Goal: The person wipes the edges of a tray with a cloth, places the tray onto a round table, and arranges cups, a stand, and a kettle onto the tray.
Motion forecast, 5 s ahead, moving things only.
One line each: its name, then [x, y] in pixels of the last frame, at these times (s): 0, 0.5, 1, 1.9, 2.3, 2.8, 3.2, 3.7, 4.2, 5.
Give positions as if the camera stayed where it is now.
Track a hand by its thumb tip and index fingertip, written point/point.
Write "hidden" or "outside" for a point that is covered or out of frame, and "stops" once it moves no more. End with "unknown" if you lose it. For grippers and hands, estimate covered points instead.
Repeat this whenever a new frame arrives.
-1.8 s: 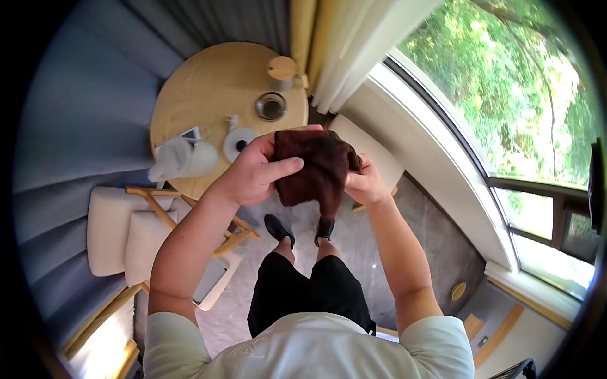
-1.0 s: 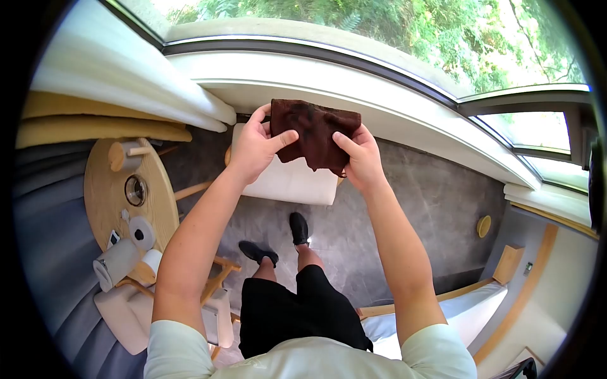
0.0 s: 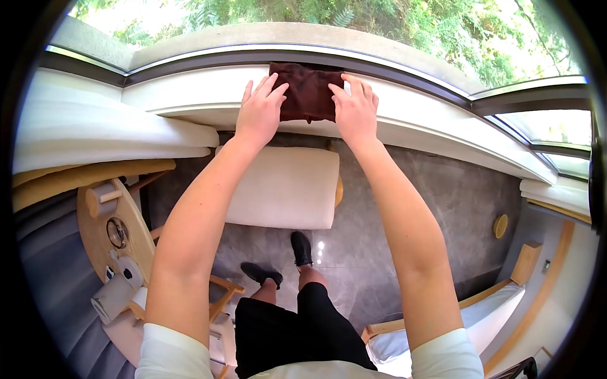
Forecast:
left hand: [282, 99]/[286, 83] [207, 129]/[196, 94] [80, 249]/[58, 231] outside outside outside outside [192, 378]/[182, 378] [198, 366]/[189, 365] [206, 357]/[202, 358]
right hand: [334, 98]/[336, 81] [230, 110]/[226, 76] [87, 216]/[68, 199] outside outside outside outside [180, 370]/[173, 369] [187, 355]/[181, 352] [194, 334]/[188, 328]

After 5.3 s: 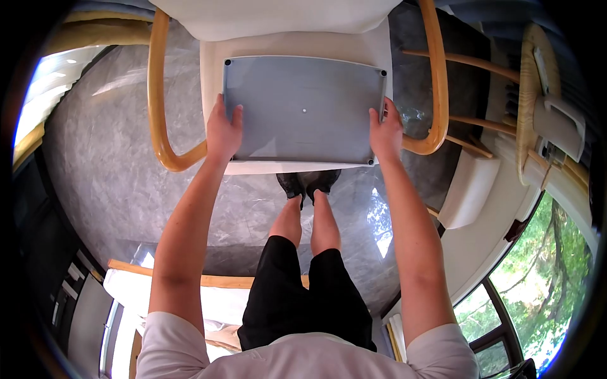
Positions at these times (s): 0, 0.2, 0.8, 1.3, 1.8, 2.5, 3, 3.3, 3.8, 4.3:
gray rectangular tray: [304, 110] [304, 111] [303, 116] [301, 120] [305, 122] [321, 101] [320, 119] [327, 122] [328, 105] [338, 118]
left hand: [238, 106]/[219, 95] [236, 102]/[220, 96] [235, 104]/[221, 102] [220, 108]/[209, 107] [177, 111]/[190, 110] [113, 127]/[138, 115] [122, 137]/[136, 136] [125, 146]/[140, 144] [127, 149]/[139, 134] [125, 152]/[147, 124]
right hand: [372, 110]/[386, 100] [373, 109]/[385, 104] [377, 112]/[384, 108] [385, 117]/[387, 114] [422, 124]/[413, 122] [509, 134]/[478, 120] [504, 141]/[476, 122] [525, 184]/[487, 136] [487, 182]/[483, 131] [491, 185]/[483, 142]

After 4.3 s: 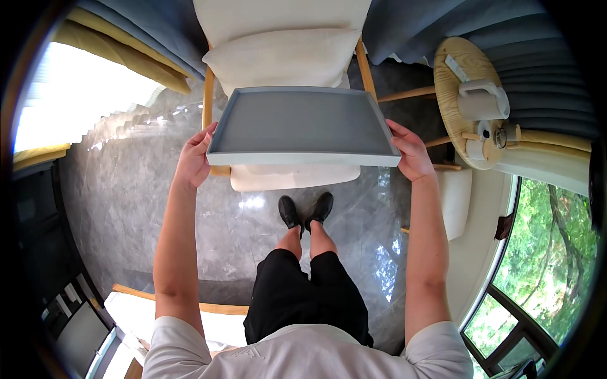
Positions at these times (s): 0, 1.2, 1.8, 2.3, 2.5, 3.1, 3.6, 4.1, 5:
gray rectangular tray: [303, 124] [432, 186] [467, 233] [483, 259] [487, 259] [491, 233] [479, 221] [482, 220] [487, 220]
left hand: [208, 130]/[216, 124] [359, 139]/[360, 136] [446, 193]/[440, 189] [486, 221]/[481, 218] [494, 221]/[489, 220] [501, 194]/[494, 197] [490, 188]/[482, 191] [495, 196]/[491, 190] [490, 200]/[490, 194]
right hand: [391, 139]/[383, 122] [469, 222]/[465, 207] [483, 262]/[481, 252] [483, 287]/[482, 279] [485, 289]/[483, 281] [487, 265]/[484, 259] [475, 249]/[471, 246] [475, 247]/[471, 244] [500, 224]/[511, 219]

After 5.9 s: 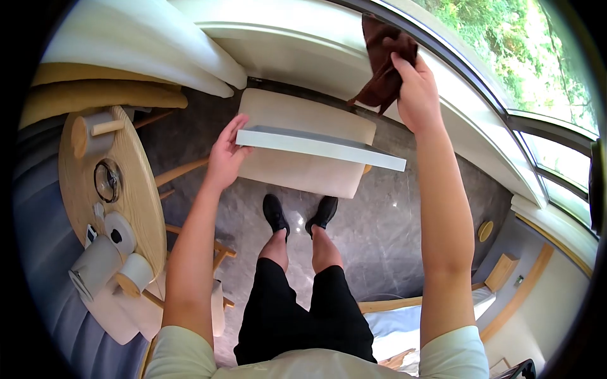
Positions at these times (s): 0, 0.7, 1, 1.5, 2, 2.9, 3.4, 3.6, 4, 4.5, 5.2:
dark brown cloth: [384, 64] [273, 144] [272, 144] [272, 143] [271, 142] [276, 147] [279, 148] [278, 150] [281, 148] [283, 147] [293, 148]
left hand: [252, 144]/[243, 115] [245, 142]/[247, 122] [241, 140]/[246, 122] [241, 139]/[242, 123] [240, 136]/[243, 124] [239, 150]/[243, 128] [238, 150]/[243, 129] [237, 151]/[242, 129] [241, 145]/[245, 130] stops
right hand: [398, 53]/[387, 41] [256, 169]/[248, 139] [257, 166]/[245, 137] [257, 162]/[239, 135] [257, 164]/[240, 135] [271, 173]/[260, 143] [265, 171]/[252, 143] [261, 168]/[247, 143] [270, 171]/[259, 146] [278, 169]/[261, 149] [290, 174]/[277, 152]

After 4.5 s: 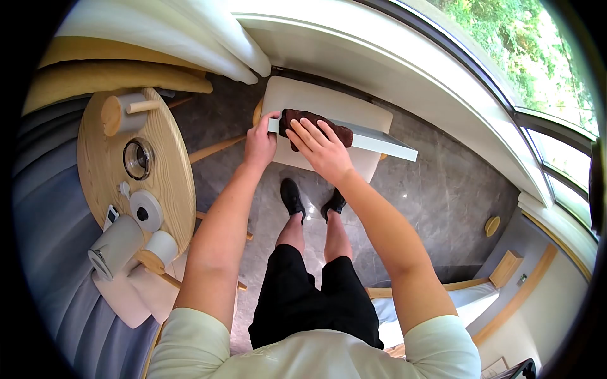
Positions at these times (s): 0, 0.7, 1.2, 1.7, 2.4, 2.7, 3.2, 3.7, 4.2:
dark brown cloth: [314, 130] [323, 131] [333, 133] [345, 136] [363, 142] [366, 146] [383, 150] [397, 153] [423, 175]
right hand: [308, 150]/[293, 131] [319, 154]/[308, 134] [333, 157]/[324, 137] [348, 162]/[340, 143] [368, 167]/[364, 148] [375, 172]/[369, 153] [394, 176]/[388, 157] [409, 178]/[405, 162] [442, 196]/[438, 180]

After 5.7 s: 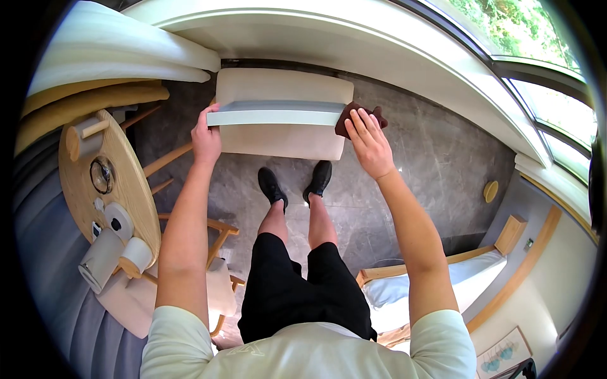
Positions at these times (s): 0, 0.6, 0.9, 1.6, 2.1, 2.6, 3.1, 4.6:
dark brown cloth: [361, 120] [353, 118] [349, 120] [335, 116] [331, 119] [321, 115] [285, 114] [219, 109]
right hand: [357, 138]/[348, 119] [337, 134]/[330, 114] [327, 134]/[322, 115] [320, 131]/[309, 115] [323, 133]/[313, 117] [311, 127]/[301, 111] [280, 128]/[270, 111] [225, 124]/[211, 106]

